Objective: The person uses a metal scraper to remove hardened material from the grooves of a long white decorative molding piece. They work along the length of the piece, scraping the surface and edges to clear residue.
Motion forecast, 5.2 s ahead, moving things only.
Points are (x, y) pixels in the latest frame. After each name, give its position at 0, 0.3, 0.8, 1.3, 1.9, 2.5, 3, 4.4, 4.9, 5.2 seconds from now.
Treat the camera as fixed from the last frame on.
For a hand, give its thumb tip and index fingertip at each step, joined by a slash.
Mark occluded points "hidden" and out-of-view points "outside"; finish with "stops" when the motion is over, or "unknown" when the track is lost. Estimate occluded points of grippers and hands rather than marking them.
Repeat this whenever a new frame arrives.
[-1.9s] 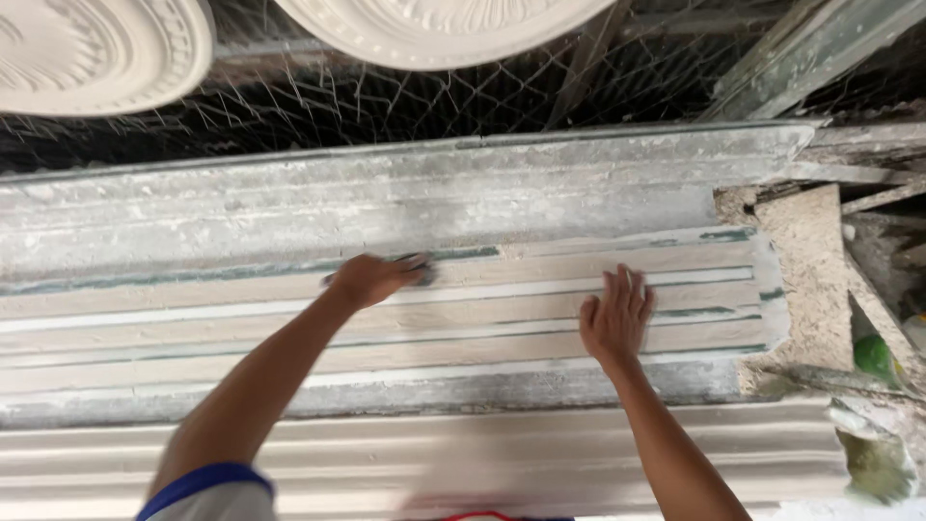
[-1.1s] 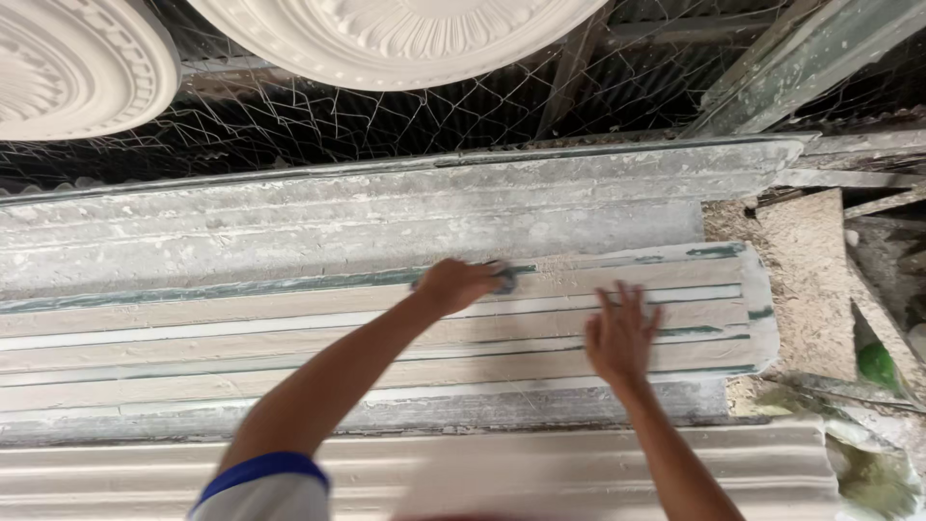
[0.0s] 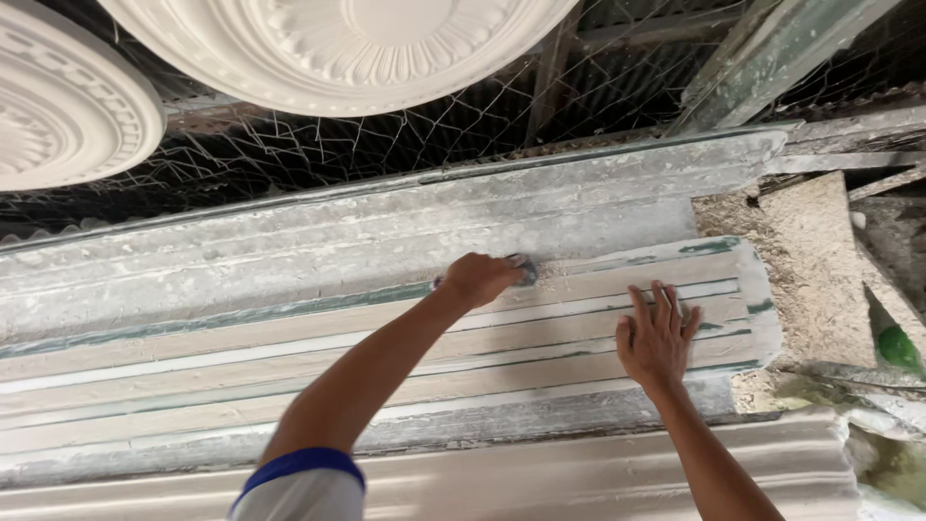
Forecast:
metal scraper: (508, 271) (426, 293) (427, 291) (446, 284) (462, 290) (486, 283) (494, 304) (628, 296) (565, 303) (602, 298)
left hand: (501, 281)/(518, 278) (416, 301)/(444, 299) (428, 296)/(450, 291) (449, 295)/(461, 292) (457, 297)/(482, 292) (485, 293)/(507, 289) (493, 323)/(514, 304) (632, 304)/(656, 305) (563, 309)/(589, 302) (588, 306)/(607, 302)
right hand: (624, 314)/(634, 285) (618, 319)/(630, 290) (607, 318)/(621, 289) (602, 319)/(614, 291) (619, 319)/(627, 291) (634, 323)/(644, 295) (677, 338)/(681, 308) (732, 340)/(745, 307) (732, 346)/(761, 321) (726, 342)/(751, 317)

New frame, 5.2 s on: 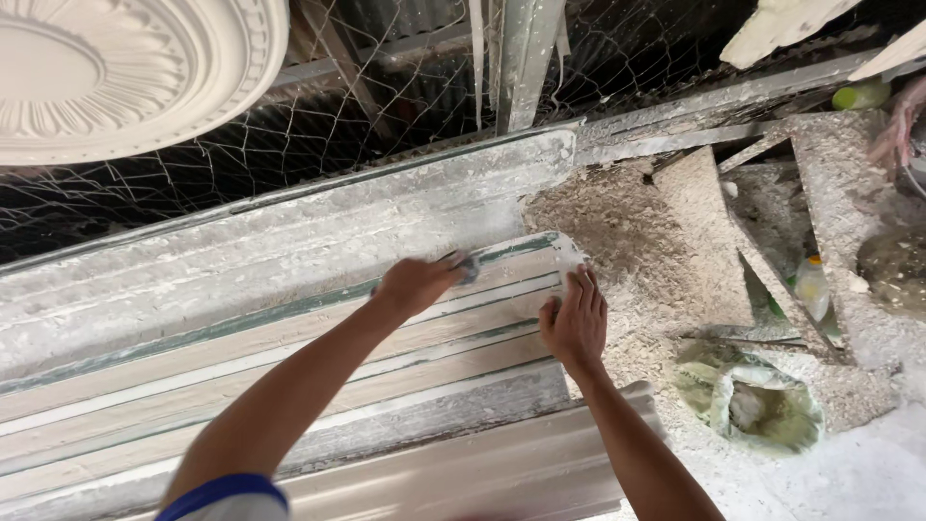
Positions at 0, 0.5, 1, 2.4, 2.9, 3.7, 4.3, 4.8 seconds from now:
metal scraper: (450, 272) (442, 272) (456, 262) (525, 251) (458, 350) (498, 458) (631, 408) (692, 363)
left hand: (436, 282)/(456, 275) (432, 283)/(453, 277) (444, 267)/(467, 265) (520, 261)/(528, 256) (454, 374)/(467, 335) (496, 496)/(496, 455) (638, 441)/(626, 394) (700, 396)/(694, 363)
right hand: (555, 298)/(574, 271) (553, 298)/(573, 273) (550, 298)/(571, 274) (546, 310)/(572, 285) (528, 308)/(548, 286) (655, 455)/(673, 434) (716, 378)/(717, 356) (688, 327)/(675, 308)

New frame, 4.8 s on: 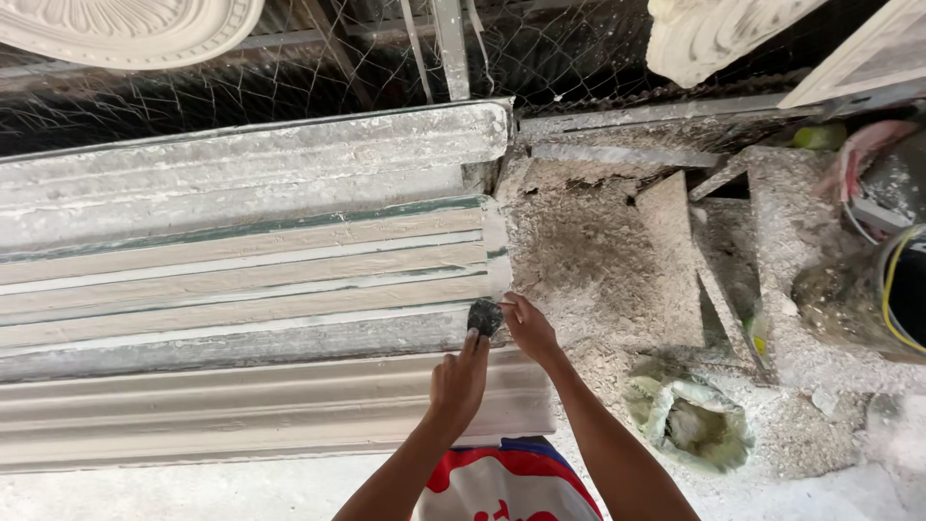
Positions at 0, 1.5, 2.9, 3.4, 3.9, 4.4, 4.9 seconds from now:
metal scraper: (479, 331) (478, 275) (474, 339) (486, 301) (495, 268) (481, 285) (494, 261)
left hand: (477, 360)/(482, 332) (490, 318)/(483, 299) (462, 381)/(474, 342) (483, 324)/(486, 296) (499, 319)/(496, 296) (488, 288)/(486, 280) (495, 291)/(491, 278)
right hand: (508, 311)/(510, 295) (508, 325)/(511, 303) (511, 332)/(507, 313) (511, 333)/(508, 315) (514, 332)/(509, 313) (513, 341)/(512, 325) (512, 337)/(506, 326)

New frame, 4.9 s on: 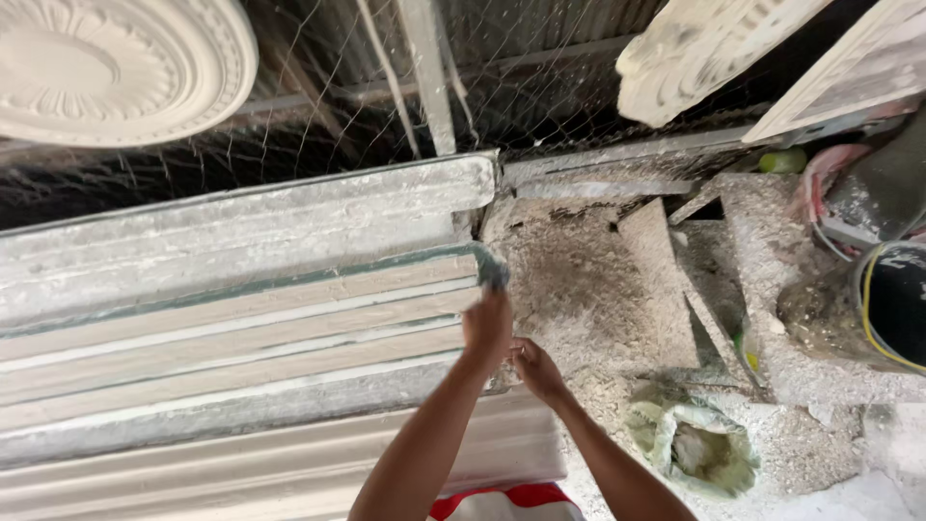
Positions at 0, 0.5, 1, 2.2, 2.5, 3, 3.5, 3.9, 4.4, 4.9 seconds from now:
metal scraper: (493, 287) (488, 268) (417, 300) (488, 320) (449, 383) (484, 358) (509, 359) (428, 426) outside outside
left hand: (497, 317)/(492, 304) (491, 291)/(492, 289) (413, 331)/(407, 304) (480, 338)/(497, 331) (443, 418)/(445, 384) (492, 364)/(493, 344) (514, 365)/(509, 343) (435, 447)/(432, 426) outside outside
right hand: (518, 360)/(510, 349) (524, 353)/(517, 343) (525, 283)/(526, 289) (567, 333)/(578, 316) (549, 344)/(554, 329) (558, 340)/(556, 327) (614, 368)/(611, 359) (522, 372)/(516, 383) outside outside

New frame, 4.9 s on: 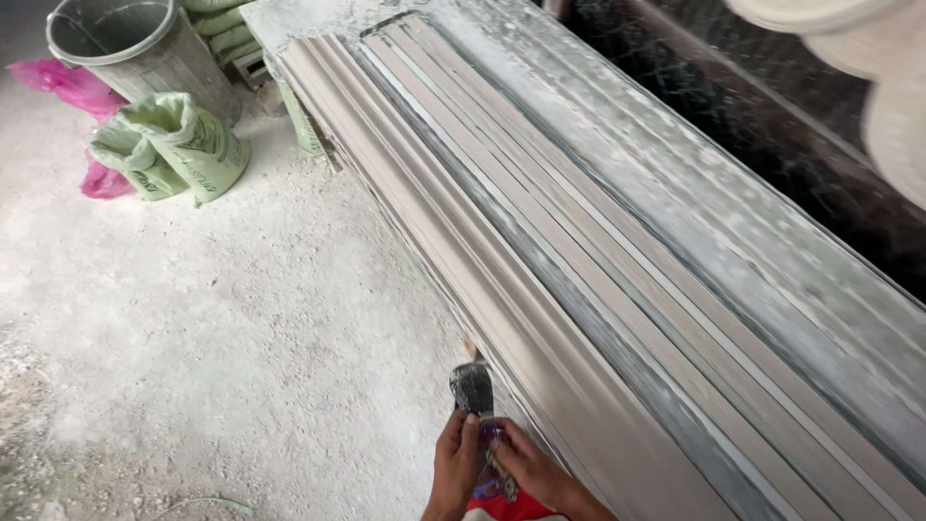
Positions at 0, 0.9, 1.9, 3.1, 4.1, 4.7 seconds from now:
metal scraper: (477, 414) (424, 147) (410, 112) (410, 117) (397, 108) (388, 91)
left hand: (472, 419)/(480, 416) (417, 155)/(424, 129) (410, 130)/(411, 109) (409, 126)/(412, 109) (395, 118)/(398, 98) (387, 103)/(391, 85)
right hand: (491, 443)/(479, 431) (424, 157)/(437, 149) (408, 121)/(418, 115) (406, 117)/(417, 112) (392, 105)/(402, 98) (386, 93)/(396, 88)

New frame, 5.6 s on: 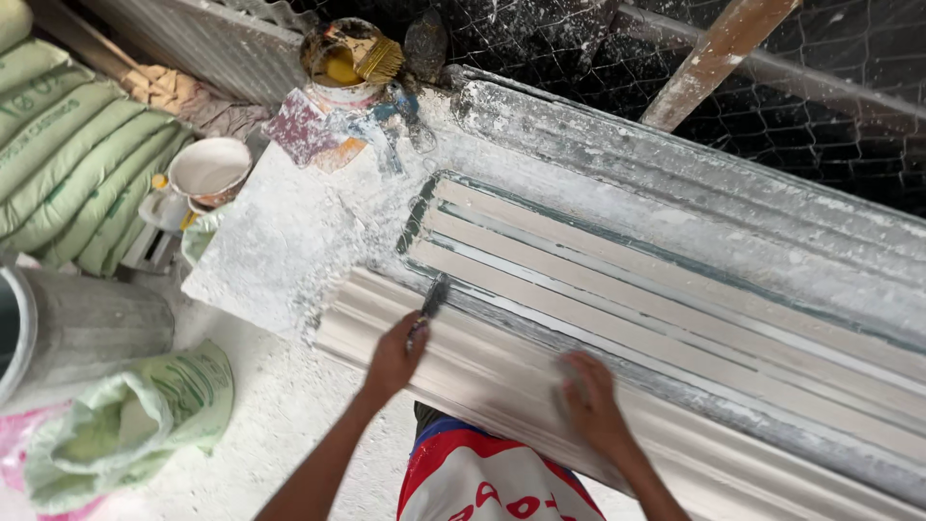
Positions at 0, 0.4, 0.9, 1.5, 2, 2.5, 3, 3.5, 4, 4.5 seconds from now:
metal scraper: (428, 308) (371, 277) (435, 301) (400, 292) (440, 300) (501, 321) (473, 310) (505, 318) (490, 316) (517, 328)
left hand: (427, 328)/(425, 311) (370, 287)/(385, 272) (429, 312)/(438, 298) (348, 297)/(385, 290) (402, 305)/(431, 303) (473, 325)/(495, 319) (432, 315)/(459, 313) (473, 324)/(493, 321) (462, 325)/(486, 321) (495, 335)/(514, 330)
right hand: (567, 385)/(570, 355) (571, 369)/(594, 347) (559, 364)/(587, 343) (571, 364)/(597, 342) (573, 366)/(596, 342) (576, 374)/(600, 350) (575, 375)/(600, 351) (575, 373)/(600, 350) (581, 379)/(607, 356) (580, 379)/(614, 361)

